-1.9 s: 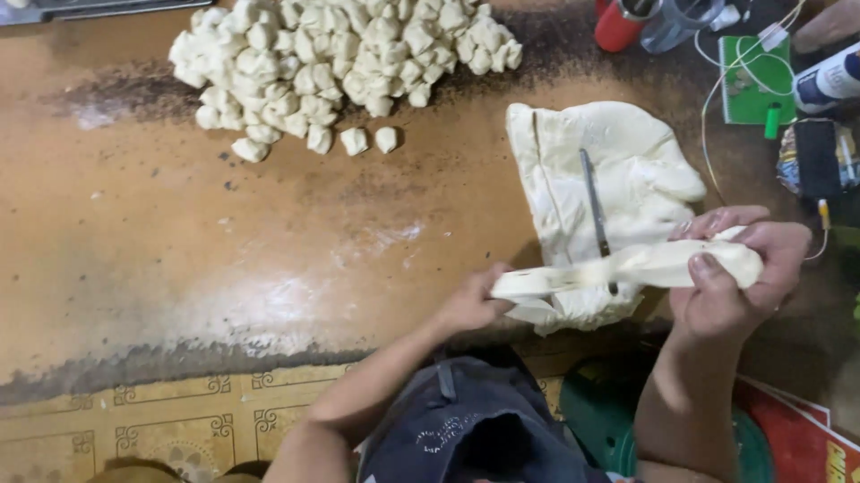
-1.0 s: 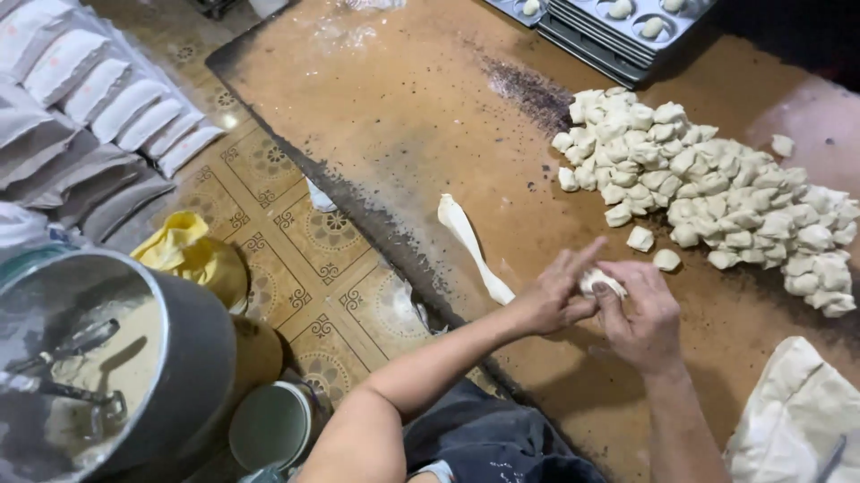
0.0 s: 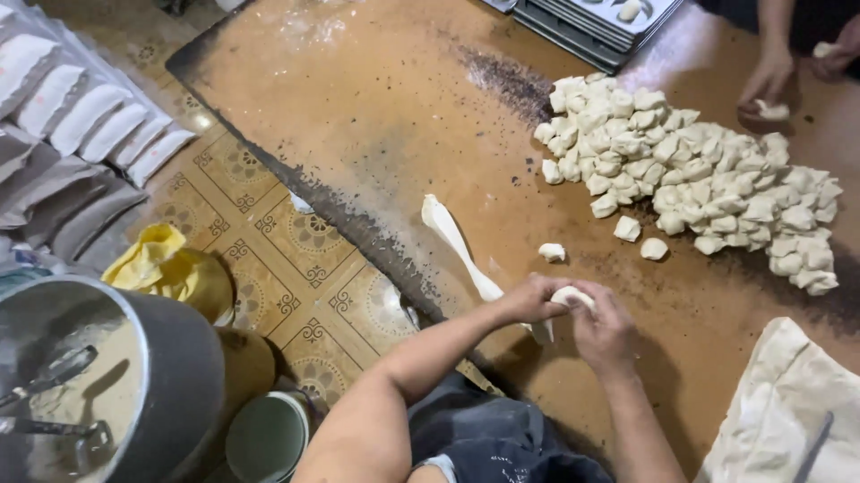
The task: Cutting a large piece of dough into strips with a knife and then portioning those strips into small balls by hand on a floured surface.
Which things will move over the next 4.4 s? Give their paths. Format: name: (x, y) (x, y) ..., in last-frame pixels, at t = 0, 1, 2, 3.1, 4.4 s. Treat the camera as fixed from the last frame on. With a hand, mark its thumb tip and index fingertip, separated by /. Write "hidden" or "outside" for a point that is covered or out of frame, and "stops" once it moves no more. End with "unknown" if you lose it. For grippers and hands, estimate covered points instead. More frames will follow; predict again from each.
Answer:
long dough strip: (484, 284) (491, 265) (491, 267) (451, 233) (454, 244)
left hand: (570, 310)/(583, 288) (570, 316)/(583, 301) (556, 310)/(557, 302) (524, 283)/(522, 289) (518, 293)/(516, 290)
right hand: (569, 295)/(574, 286) (583, 297)/(597, 275) (561, 288)/(574, 281) (538, 255)/(550, 260) (526, 253)/(537, 258)

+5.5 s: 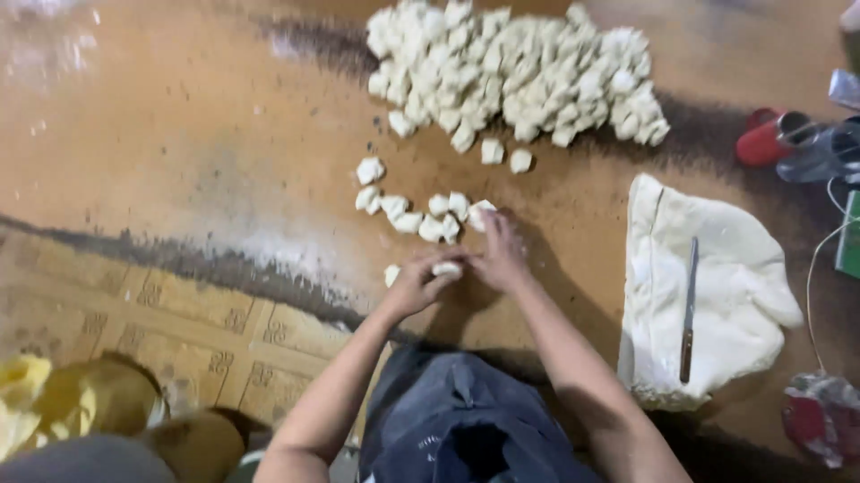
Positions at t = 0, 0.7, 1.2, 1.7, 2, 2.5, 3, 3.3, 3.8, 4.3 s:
long dough strip: (419, 272) (434, 246) (454, 266) (472, 254) (444, 224) (447, 248) (412, 198) (444, 214) (442, 263) (476, 242)
small dough piece: (481, 215) (460, 189) (460, 189) (460, 189) (460, 189) (460, 189) hidden hidden hidden hidden
small dough piece: hidden hidden (485, 209) (451, 162) stops
small dough piece: hidden hidden hidden hidden (473, 217) (474, 187) (391, 145) stops
left hand: (450, 267)/(462, 246) (442, 254)/(447, 241) (482, 284)/(469, 269) (474, 276)/(471, 273) (462, 256)/(446, 235) (466, 258)/(455, 235) (430, 210)/(412, 171) (463, 237)/(456, 219) (460, 279)/(460, 281) (479, 256)/(471, 254)
right hand: (465, 240)/(474, 201) (432, 248)/(433, 226) (467, 230)/(487, 209) (464, 240)/(474, 238) (447, 224)/(465, 214) (458, 218)/(473, 174) (445, 264)/(442, 220) (439, 231)/(446, 195) (462, 225)/(477, 221) (460, 239)/(468, 228)

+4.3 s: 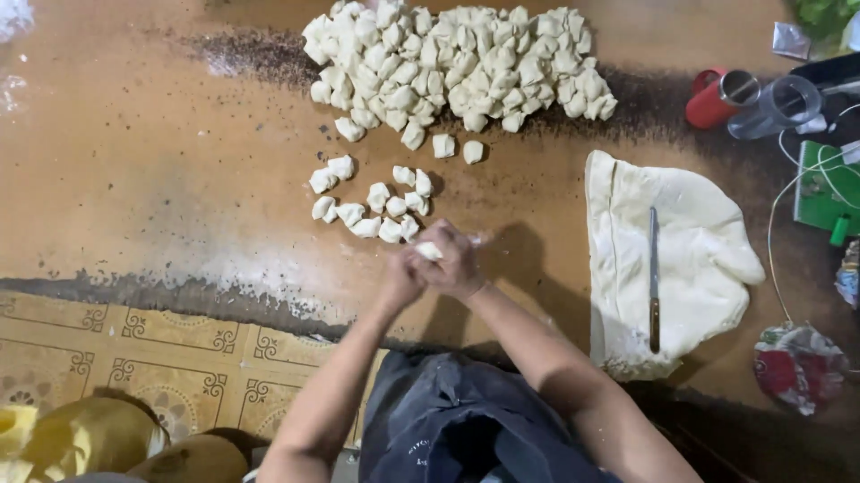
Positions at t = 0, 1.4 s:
left hand: (435, 265)/(427, 264) (345, 158)/(357, 117)
right hand: (407, 251)/(414, 240) (378, 153)/(373, 91)

